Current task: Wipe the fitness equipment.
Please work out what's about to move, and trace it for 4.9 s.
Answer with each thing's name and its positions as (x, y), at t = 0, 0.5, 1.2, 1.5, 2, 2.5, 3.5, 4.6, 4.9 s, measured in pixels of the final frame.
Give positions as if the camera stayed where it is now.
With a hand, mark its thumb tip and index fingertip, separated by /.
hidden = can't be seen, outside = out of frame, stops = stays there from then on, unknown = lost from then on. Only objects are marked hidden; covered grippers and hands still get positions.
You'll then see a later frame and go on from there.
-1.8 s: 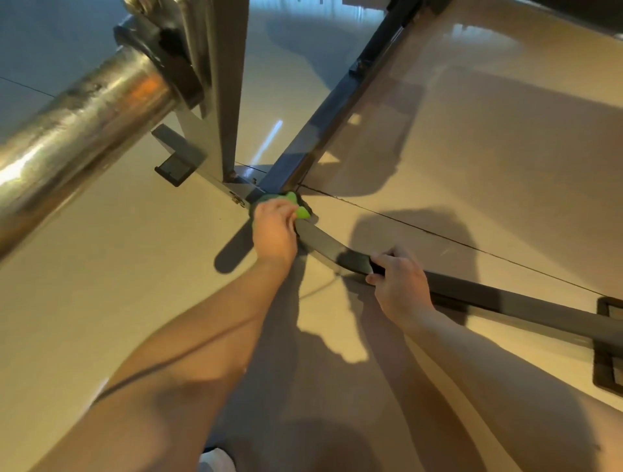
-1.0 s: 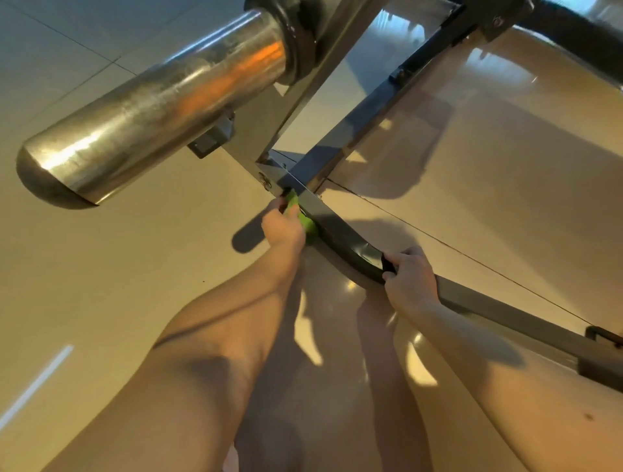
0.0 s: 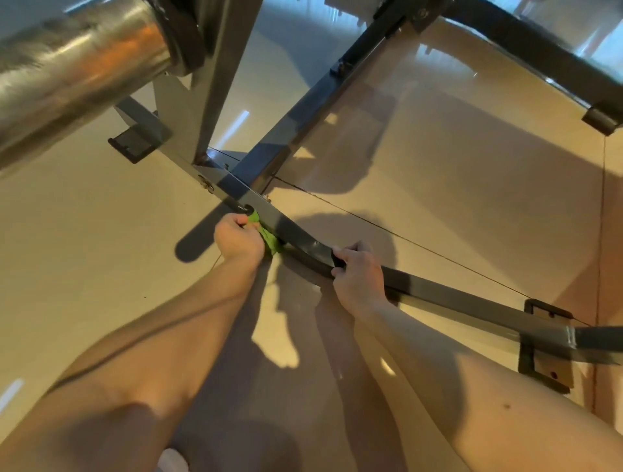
green cleaning cloth with black trim: (263, 232) (269, 238) (302, 303) (291, 306) (315, 271) (323, 278) (375, 293) (382, 298) (464, 327)
left hand: (249, 229)/(253, 223) (253, 232)/(256, 229) (298, 279)/(298, 273) (289, 290)/(299, 283) (294, 237)/(288, 248) (296, 239)/(286, 242) (319, 253)/(306, 260) (343, 269)/(324, 269) (346, 267)/(325, 265)
right hand: (336, 264)/(336, 242) (334, 265)/(335, 243) (323, 287)/(324, 279) (296, 296)/(298, 294) (322, 277)/(336, 274) (338, 285)/(346, 280) (393, 310)/(386, 306) (403, 303)/(404, 300) (484, 331)/(484, 327)

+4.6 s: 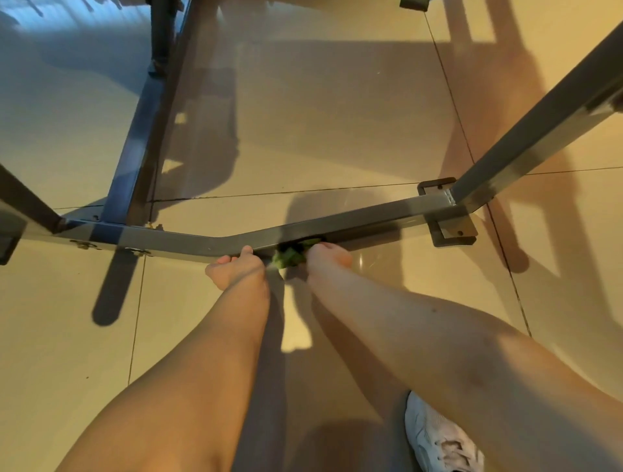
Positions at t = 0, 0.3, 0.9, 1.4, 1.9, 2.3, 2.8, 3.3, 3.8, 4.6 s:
green cleaning cloth with black trim: (294, 255) (369, 240) (398, 234) (413, 232) (435, 223) (373, 238) (506, 182) (489, 191) (499, 189) (476, 203)
left hand: (247, 250)/(229, 260) (247, 248)/(227, 256) (306, 232)/(295, 223) (318, 230)/(308, 219) (317, 232)/(307, 221) (324, 228)/(314, 217) (491, 157)/(483, 140) (509, 152)/(500, 139) (510, 152)/(506, 140) (512, 148)/(507, 135)
right hand: (312, 250)/(313, 246) (382, 234)/(383, 231) (416, 225)/(415, 234) (434, 220)/(433, 226) (460, 218)/(458, 219) (386, 228)/(388, 230) (518, 182)/(533, 169) (499, 186)/(516, 180) (509, 191)/(520, 180) (479, 209)/(486, 202)

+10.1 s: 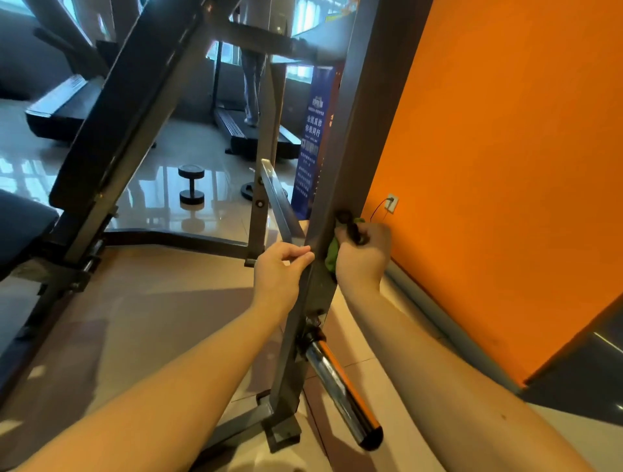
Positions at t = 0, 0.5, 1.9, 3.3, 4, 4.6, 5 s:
green cleaning cloth with black trim: (342, 239) (323, 284) (358, 137) hidden hidden hidden hidden
left hand: (309, 254)/(308, 251) (305, 263)/(306, 261) (324, 175)/(326, 169) unknown
right hand: (341, 229)/(349, 230) (325, 283)/(327, 278) (353, 140)/(358, 123) unknown

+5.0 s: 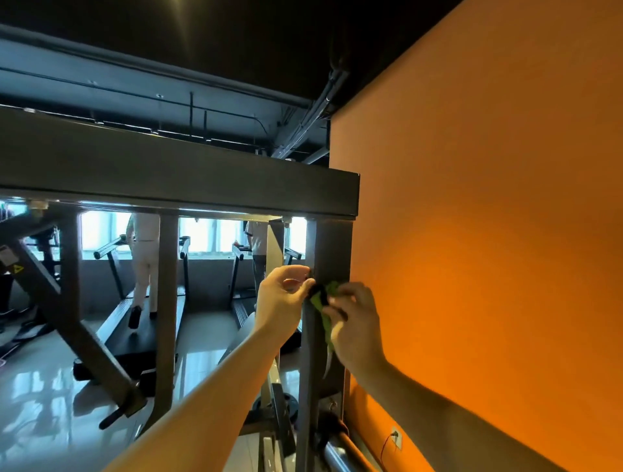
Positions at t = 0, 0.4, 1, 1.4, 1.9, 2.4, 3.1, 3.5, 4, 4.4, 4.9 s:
green cleaning cloth with black trim: (325, 304) (333, 250) (337, 292) (335, 317) (329, 342) (324, 370) (331, 370) (330, 351) (360, 296) (337, 287) (332, 352)
left hand: (311, 279)/(308, 271) (311, 293)/(309, 280) (308, 316)/(307, 304) (309, 339)/(308, 329) (308, 347)/(309, 340) (306, 362)/(307, 353) (305, 364)/(305, 356) (306, 364)/(305, 357) (307, 355)/(303, 353) (307, 354)/(304, 352) (307, 361)/(305, 355)
right hand: (328, 312)/(324, 303) (327, 262)/(329, 251) (332, 277)/(335, 276) (331, 307)/(332, 304) (332, 345)/(333, 340) (330, 377)/(328, 372) (332, 374)/(333, 371) (328, 343)/(328, 332) (361, 284)/(376, 284) (325, 293)/(327, 301) (329, 365)/(325, 351)

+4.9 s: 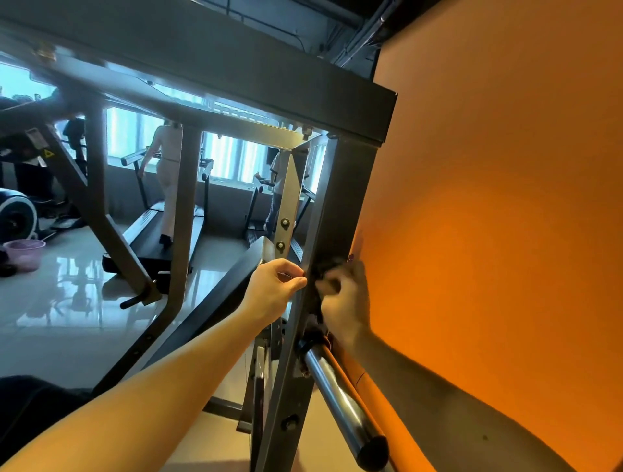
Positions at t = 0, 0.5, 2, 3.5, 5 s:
green cleaning cloth with black trim: (329, 274) (327, 291) (265, 383) (298, 408) outside
left hand: (304, 278)/(303, 273) (303, 279)/(302, 274) (268, 346)/(271, 343) (278, 376)/(276, 372) outside
right hand: (324, 286)/(322, 272) (320, 300)/(321, 292) (269, 375)/(276, 367) (305, 409)/(303, 405) outside

